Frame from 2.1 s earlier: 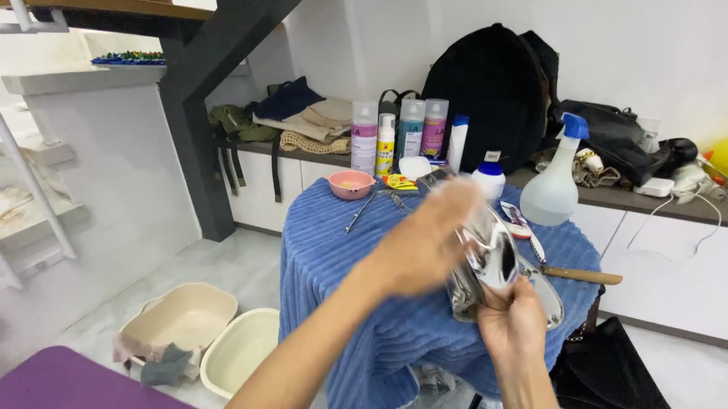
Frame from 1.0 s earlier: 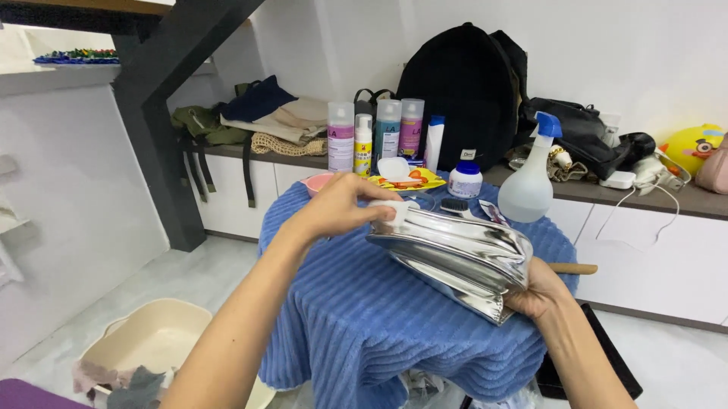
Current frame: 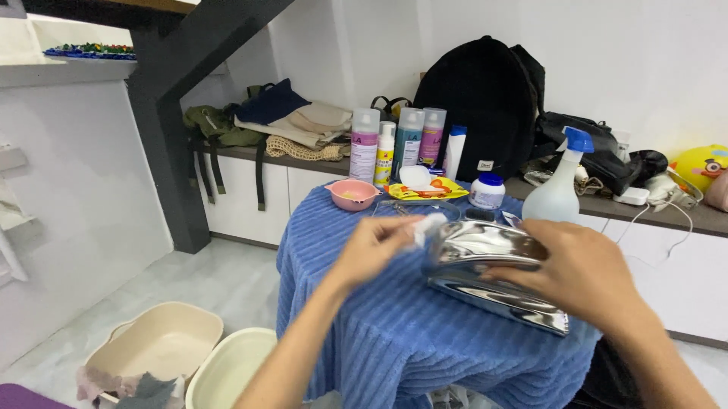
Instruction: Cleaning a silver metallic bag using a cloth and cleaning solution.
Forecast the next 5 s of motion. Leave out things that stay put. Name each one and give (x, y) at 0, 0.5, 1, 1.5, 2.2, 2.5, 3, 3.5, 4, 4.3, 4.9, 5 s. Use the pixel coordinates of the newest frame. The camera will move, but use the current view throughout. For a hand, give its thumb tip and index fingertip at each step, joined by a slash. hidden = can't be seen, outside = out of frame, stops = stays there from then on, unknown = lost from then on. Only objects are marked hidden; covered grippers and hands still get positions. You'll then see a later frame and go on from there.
silver metallic handbag: (495, 273) (521, 280) (512, 272) (509, 274) (504, 274) (506, 272) (507, 269) (505, 268) (505, 267) (504, 266) (511, 262) (512, 262)
white wet wipe: (427, 228) (489, 239) (454, 245) (434, 262) (428, 283) (427, 276) (434, 261) (418, 292) (429, 276) (424, 278) (468, 221) (471, 223)
left hand: (414, 233)/(426, 218) (482, 270)/(492, 222) (465, 303)/(459, 244) (453, 310)/(437, 256) (454, 327)/(422, 271) (421, 290)/(427, 279) (455, 256)/(442, 263) (433, 272)/(429, 285) (438, 279)/(430, 268) (425, 280)/(425, 269) (453, 221)/(462, 211) (458, 228)/(466, 218)
right hand: (482, 277)/(516, 245) (507, 279)/(540, 265) (507, 265)/(521, 245) (491, 266)/(508, 236) (490, 256)/(530, 251) (486, 251)/(506, 247) (476, 245)/(501, 246) (479, 248)/(505, 211) (478, 246)/(499, 236) (473, 231)/(493, 233) (597, 214)/(544, 222) (599, 216)/(546, 224)

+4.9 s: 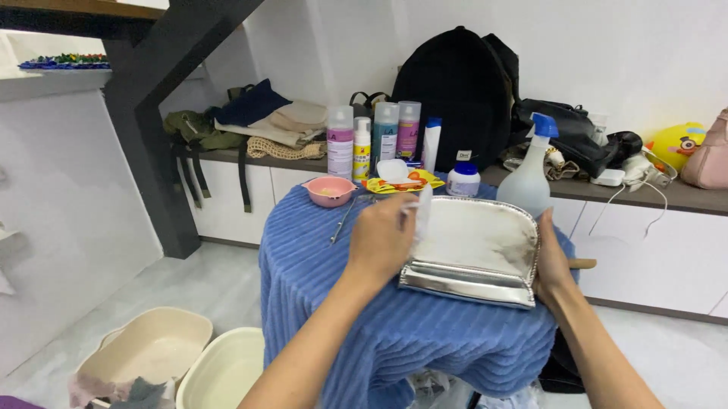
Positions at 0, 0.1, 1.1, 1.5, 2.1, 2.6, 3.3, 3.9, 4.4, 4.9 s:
silver metallic handbag: (472, 250) (472, 250) (468, 252) (456, 249) (457, 250) (478, 246) (533, 228) (531, 211) (489, 214) (475, 191)
white wet wipe: (422, 212) (426, 213) (475, 252) (500, 272) (381, 248) (404, 266) (460, 239) (508, 226) (469, 184) (457, 159)
left hand: (408, 213)/(416, 203) (414, 219)/(422, 209) (414, 244)/(425, 236) (489, 273)/(503, 266) (391, 255)/(392, 244) (404, 268)/(410, 254) (478, 251)/(471, 200) (566, 219)/(531, 204) (506, 152)/(465, 166) (485, 76)/(458, 136)
right hand: (547, 199)/(504, 209) (549, 201)/(504, 211) (534, 204)/(506, 220) (538, 206)/(503, 224) (505, 223)/(505, 219) (535, 220)/(532, 218) (611, 231)/(590, 226) (564, 228)/(550, 212) (521, 250)/(510, 221) (511, 163)/(506, 214)

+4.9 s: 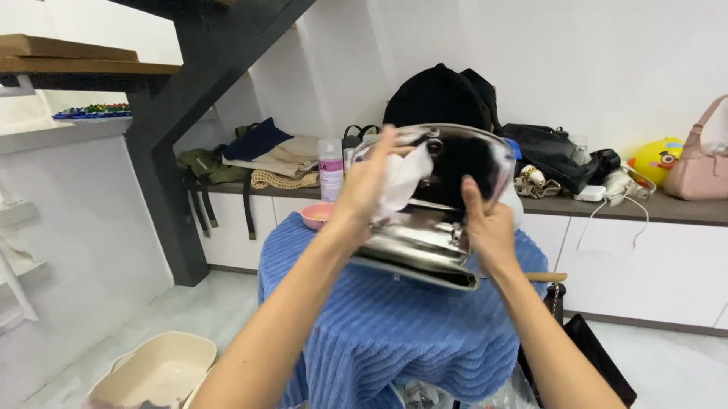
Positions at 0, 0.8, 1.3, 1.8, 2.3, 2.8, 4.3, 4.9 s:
silver metallic handbag: (430, 208) (411, 232) (411, 231) (407, 235) (406, 235) (409, 231) (421, 239) (427, 236)
white wet wipe: (400, 182) (369, 223) (383, 225) (330, 232) (360, 246) (457, 278) (286, 307) (402, 262)
left hand: (403, 120)/(408, 163) (369, 247)/(382, 238) (367, 256)/(392, 235) (326, 243)/(334, 230) (365, 255)/(369, 252) (452, 287)/(458, 277) (272, 307)/(279, 292) (404, 249)/(404, 231)
right hand: (469, 183)/(469, 228) (455, 205)/(450, 227) (458, 207)/(456, 226) (451, 210)/(444, 232) (454, 212)/(446, 230) (462, 215)/(467, 240) (464, 230)/(460, 232) (470, 242)/(468, 240)

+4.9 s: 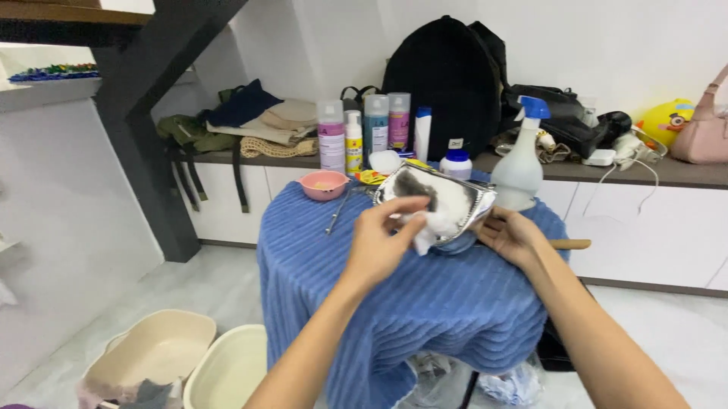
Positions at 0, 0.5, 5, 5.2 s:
silver metallic handbag: (438, 204) (446, 203) hidden (455, 223)
white wet wipe: (423, 233) (488, 219) hidden hidden
grey and pink cloth: (102, 401) (102, 401) (163, 306) (199, 269)
left hand: (425, 218)/(425, 199) (485, 204)/(483, 198) (178, 257)/(152, 289) (215, 234)/(182, 248)

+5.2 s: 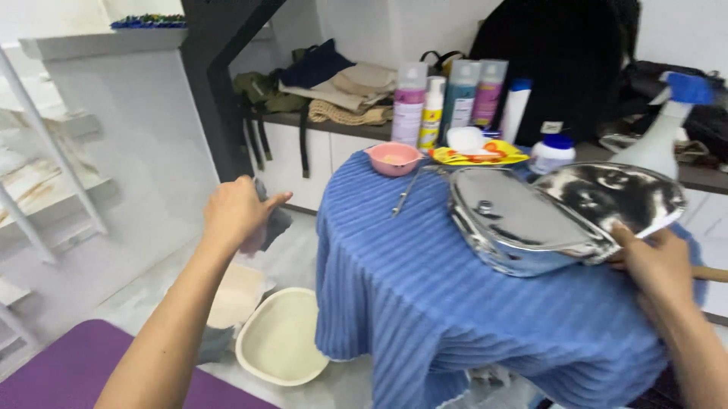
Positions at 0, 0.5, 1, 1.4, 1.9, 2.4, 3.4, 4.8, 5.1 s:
silver metallic handbag: (563, 218) (560, 215) (575, 213) (572, 214) (570, 213) (565, 218) (581, 237) stops
grey and pink cloth: (267, 225) (429, 178) (520, 206) (506, 187) (531, 222) (519, 217) (543, 297) (523, 211) (537, 186)
left hand: (286, 191)/(252, 201) (422, 140)/(409, 148) (544, 235)/(546, 229) (553, 208)/(534, 207) (564, 243)/(556, 239) (533, 226)/(538, 232) (545, 261)/(567, 260) (506, 192)/(507, 182) (512, 158)/(503, 167)
right hand: (613, 225)/(623, 225) (615, 222)/(614, 223) (619, 223)/(621, 221) (619, 223)/(621, 217) (618, 227)/(618, 222) (617, 230)/(613, 233) (662, 230)/(614, 225) (556, 206)/(561, 190) (570, 162)/(558, 165)

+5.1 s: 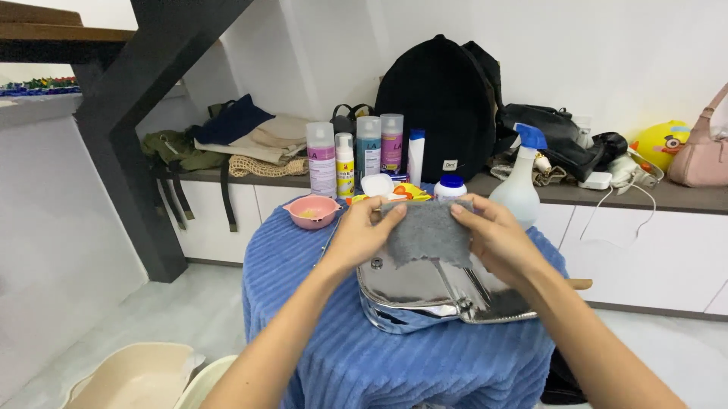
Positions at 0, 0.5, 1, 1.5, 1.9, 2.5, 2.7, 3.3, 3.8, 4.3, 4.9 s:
grey and pink cloth: (428, 232) (437, 229) (402, 238) (417, 284) (397, 274) (380, 260) (385, 238) hidden hidden hidden hidden
left hand: (403, 211)/(400, 218) (403, 178)/(426, 198) (378, 237)/(380, 226) (378, 235)/(382, 225) (372, 231)/(382, 225) (358, 228)/(368, 220) (357, 227)/(365, 219) (356, 220)/(365, 217) (339, 207)/(351, 205) (338, 208)/(348, 214) (358, 211)/(356, 226)
right hand: (449, 210)/(442, 211) (436, 213)/(428, 206) (412, 245)/(399, 241) (434, 289)/(419, 286) (415, 257)/(406, 264) (381, 271)/(386, 264) (370, 246)/(390, 230) (346, 260)/(362, 238) (362, 256)/(373, 240) (372, 263)/(382, 237) (387, 337)/(376, 279)

